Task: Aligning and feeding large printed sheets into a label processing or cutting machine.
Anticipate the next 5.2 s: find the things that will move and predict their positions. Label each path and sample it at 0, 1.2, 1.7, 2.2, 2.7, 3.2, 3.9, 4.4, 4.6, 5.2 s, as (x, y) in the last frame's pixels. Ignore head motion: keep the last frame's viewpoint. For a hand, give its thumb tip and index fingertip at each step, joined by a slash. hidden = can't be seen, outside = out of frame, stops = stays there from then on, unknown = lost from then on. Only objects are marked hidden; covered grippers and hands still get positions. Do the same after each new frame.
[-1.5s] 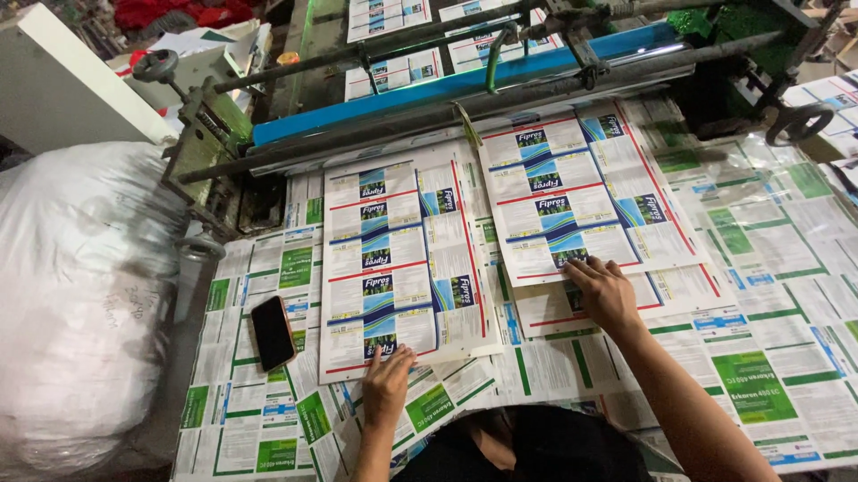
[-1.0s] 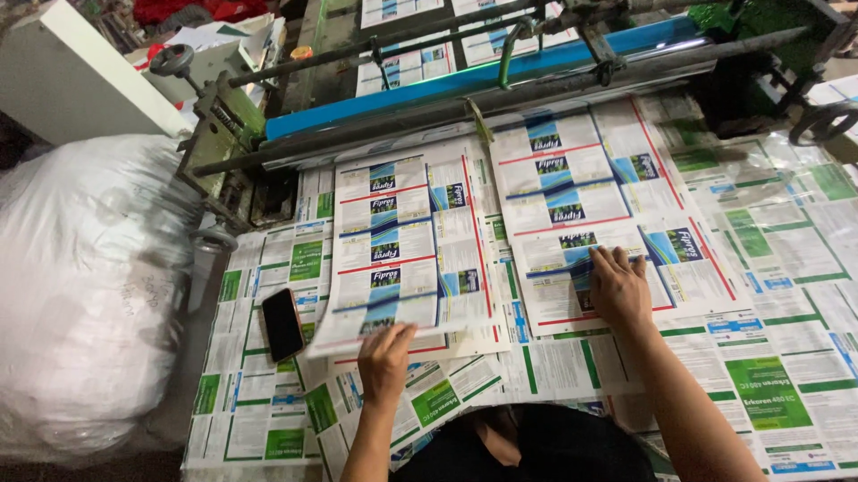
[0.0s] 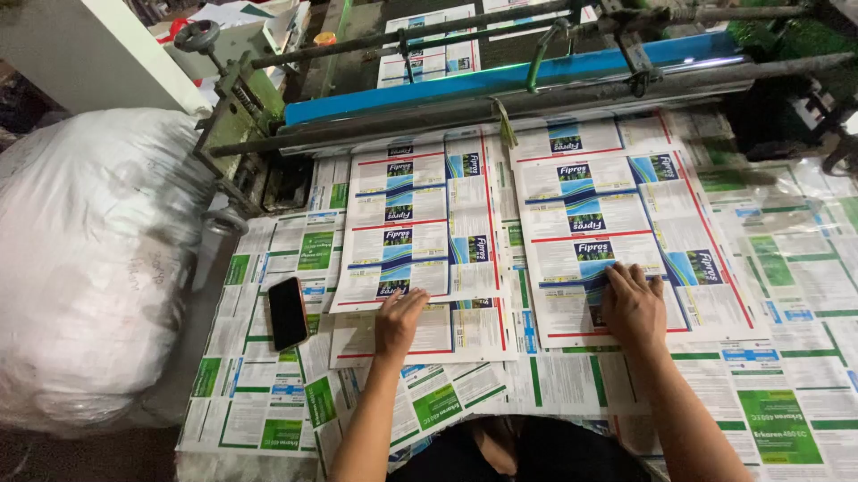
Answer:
printed Fipres label sheet: (417, 218) (417, 164) (417, 164) hidden hidden hidden hidden hidden hidden hidden
printed Fipres label sheet: (625, 238) (631, 237) (630, 234) (623, 235) (621, 217) (625, 195) (605, 149) (605, 149) (605, 149) hidden
printed Fipres label sheet: (436, 332) (436, 332) (436, 332) (423, 261) (425, 261) (428, 262) (435, 261) (444, 267) (432, 250) (429, 198)
left hand: (412, 300)/(425, 293) (438, 362)/(427, 340) (431, 354)/(427, 350) (431, 354)/(424, 354) (430, 357)/(423, 357) (429, 358)/(422, 358) (414, 336)/(412, 334) (412, 360)/(426, 345) (412, 345)/(425, 332) (417, 285)/(427, 275)
right hand: (609, 284)/(611, 267) (611, 346)/(607, 313) (618, 328)/(612, 325) (633, 342)/(610, 326) (620, 321)/(602, 300) (612, 295)/(596, 268) (607, 287)/(603, 263) (610, 289)/(602, 269) (610, 286)/(603, 268) (611, 276)/(606, 260)

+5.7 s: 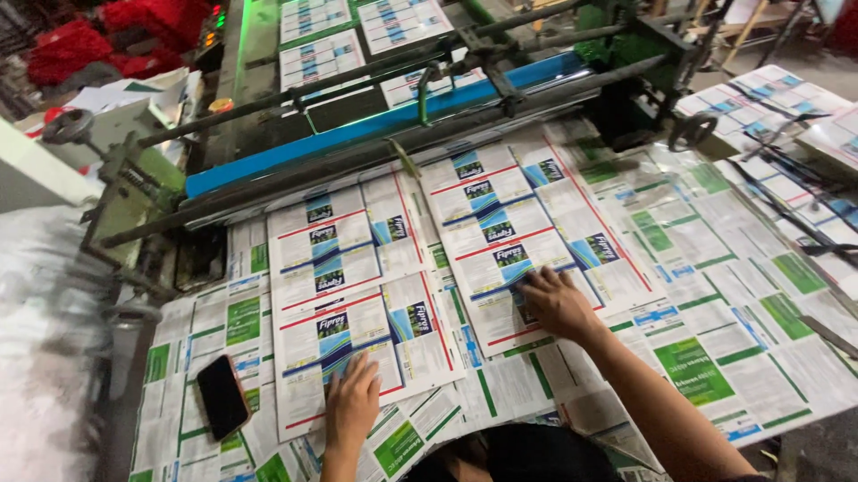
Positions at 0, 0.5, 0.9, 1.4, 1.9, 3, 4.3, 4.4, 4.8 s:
black smartphone in pink case: (223, 396) (223, 396) (223, 396) (223, 396) (223, 396) (223, 396) (205, 388) (208, 392) (163, 462)
printed Fipres label sheet: (531, 234) (537, 239) (532, 224) (523, 232) (516, 205) (487, 170) hidden hidden hidden
printed Fipres label sheet: (365, 348) (365, 348) (358, 326) (331, 314) (335, 313) (337, 312) (315, 229) stops
left hand: (378, 379)/(375, 363) (387, 403)/(377, 375) (378, 393)/(375, 378) (382, 396)/(376, 394) (381, 397)/(376, 397) (372, 397)/(378, 392) (249, 378)/(180, 385) (243, 387)/(183, 392) (194, 452)/(126, 472)
right hand: (532, 302)/(522, 278) (536, 341)/(528, 307) (544, 312)/(538, 309) (551, 326)/(529, 312) (535, 291)/(513, 275) (523, 283)/(519, 265) (517, 275)/(513, 260) (516, 274)/(513, 259) (523, 278)/(519, 262)

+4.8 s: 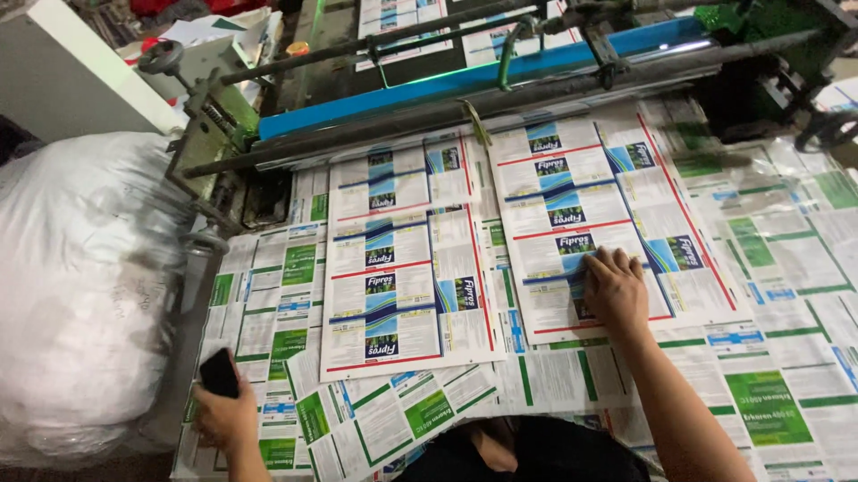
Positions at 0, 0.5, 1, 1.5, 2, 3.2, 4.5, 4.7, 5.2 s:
black smartphone in pink case: (221, 380) (209, 414) stops
printed Fipres label sheet: (606, 221) (606, 221) (608, 226) (607, 217) (598, 204) (571, 160) hidden hidden hidden
printed Fipres label sheet: (406, 285) (406, 285) (406, 285) (401, 283) (403, 279) (395, 270) (417, 197) stops
printed Fipres label sheet: hidden hidden hidden hidden (617, 249) (617, 249) (617, 249) (617, 249) (611, 224)
left hand: (247, 375)/(191, 380) (409, 364)/(396, 335) (426, 371)/(416, 342) (417, 361)/(412, 361) (417, 363)/(411, 361) (401, 359)/(415, 343) (418, 359)/(414, 336) (427, 371)/(415, 335) (422, 361)/(418, 340)
right hand: (590, 273)/(588, 255) (597, 301)/(594, 278) (597, 338)/(594, 315) (623, 320)/(599, 310) (604, 306)/(583, 289) (589, 275)/(586, 259) (582, 304)/(579, 283) (589, 352)/(584, 308) (608, 320)/(596, 313)

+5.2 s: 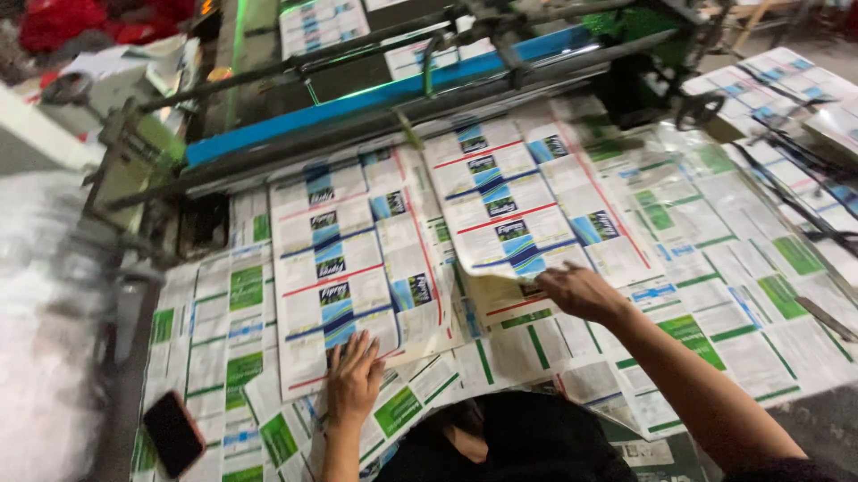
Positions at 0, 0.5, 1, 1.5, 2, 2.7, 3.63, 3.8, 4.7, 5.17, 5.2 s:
printed Fipres label sheet: (534, 198) (521, 201) (518, 178) (501, 152) (501, 152) (501, 152) hidden hidden hidden hidden hidden
printed Fipres label sheet: (358, 272) (331, 265) (338, 265) (348, 264) (342, 261) (342, 233) (340, 199) (340, 199) hidden hidden hidden
printed Fipres label sheet: hidden hidden (536, 256) (536, 256) (536, 256) (536, 256) (536, 256) (536, 256) (525, 192) stops
printed Fipres label sheet: hidden hidden hidden hidden (357, 325) (357, 325) (357, 325) (357, 325) (340, 269) (331, 250) (331, 249)
left hand: (383, 358)/(377, 338) (385, 361)/(380, 357) (386, 362)/(380, 357) (381, 359)/(378, 360) (359, 344)/(363, 331) (358, 322)/(365, 314) (399, 365)/(389, 331) (395, 359)/(385, 329) (385, 355)/(385, 336) stops
right hand: (547, 288)/(536, 284) (552, 297)/(528, 285) (533, 273)/(515, 254) (532, 260)/(523, 238) (529, 259)/(524, 240) (530, 257)/(524, 240) (529, 274)/(524, 249) (531, 302)/(527, 264) (551, 278)/(542, 272) (550, 288)/(532, 277) (549, 285)/(530, 275)

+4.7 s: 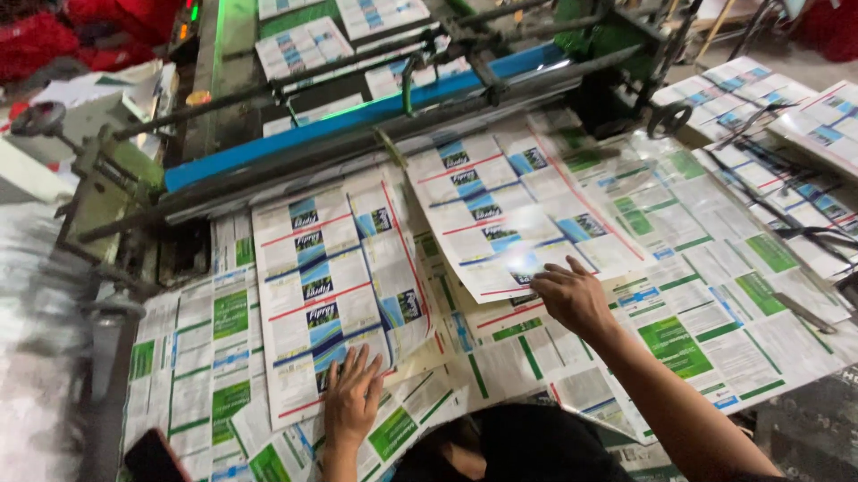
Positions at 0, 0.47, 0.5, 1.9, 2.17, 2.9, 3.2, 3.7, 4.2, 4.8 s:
printed Fipres label sheet: (516, 208) (507, 208) (508, 207) (474, 155) (474, 155) hidden hidden hidden hidden hidden
printed Fipres label sheet: (342, 292) (332, 273) (333, 272) (330, 279) (321, 273) (342, 220) (346, 196) (346, 196) (346, 196) hidden
printed Fipres label sheet: (536, 315) (536, 315) (536, 315) (536, 315) (536, 315) (536, 315) (536, 315) (536, 315) (536, 315) (526, 209)
printed Fipres label sheet: hidden hidden hidden hidden (373, 337) (373, 337) (373, 337) (373, 337) (373, 337) (338, 285)
left hand: (380, 374)/(379, 355) (384, 377)/(380, 357) (384, 376)/(380, 357) (364, 370)/(371, 360) (364, 374)/(372, 361) (356, 332)/(365, 316) (381, 375)/(379, 349) (386, 373)/(381, 348) (388, 376)/(383, 350) (380, 369)/(380, 351)
right hand: (542, 289)/(533, 283) (542, 299)/(524, 289) (540, 296)/(522, 287) (517, 266)/(511, 251) (516, 268)/(509, 250) (518, 269)/(512, 250) (515, 266)/(512, 246) (519, 283)/(514, 263) (527, 317)/(526, 287) (537, 308)/(531, 295)

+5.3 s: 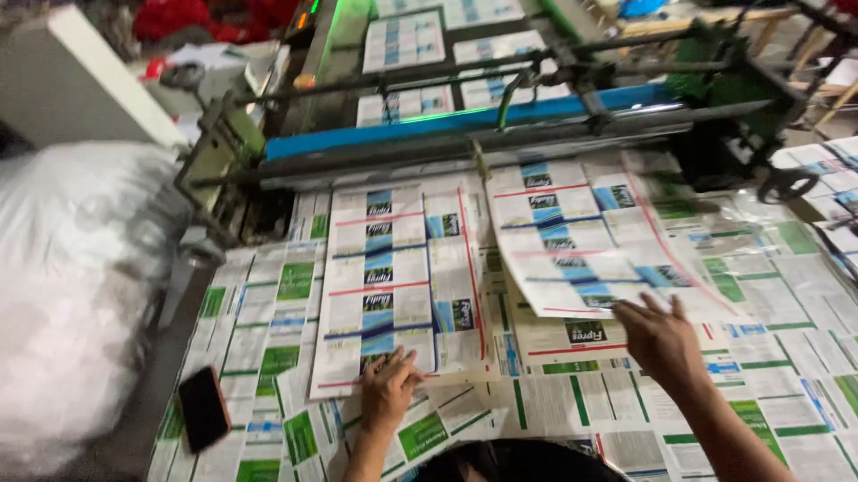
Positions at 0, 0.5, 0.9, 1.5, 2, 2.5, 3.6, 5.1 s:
printed Fipres label sheet: (590, 238) (581, 241) (579, 220) (607, 190) (607, 190) (607, 190) hidden hidden
printed Fipres label sheet: (399, 277) (410, 264) (412, 268) (436, 265) (425, 272) (416, 244) (412, 218) hidden
printed Fipres label sheet: (590, 337) (590, 337) (590, 337) (590, 337) (590, 337) (590, 337) (590, 337) (535, 265)
printed Fipres label sheet: hidden hidden hidden (450, 347) (450, 347) (450, 347) (450, 347) (344, 298)
left hand: (419, 375)/(417, 363) (429, 376)/(419, 378) (430, 377)/(419, 380) (403, 347)/(410, 336) (410, 386)/(428, 367) (412, 336)/(429, 326) (422, 390)/(419, 368) (414, 412)/(412, 395)
right hand: (633, 327)/(615, 318) (607, 353)/(591, 331) (594, 320)/(579, 297) (596, 326)/(599, 305) (595, 315)/(597, 299) (599, 310)/(601, 298) (587, 374)/(584, 340) (593, 362)/(589, 337)

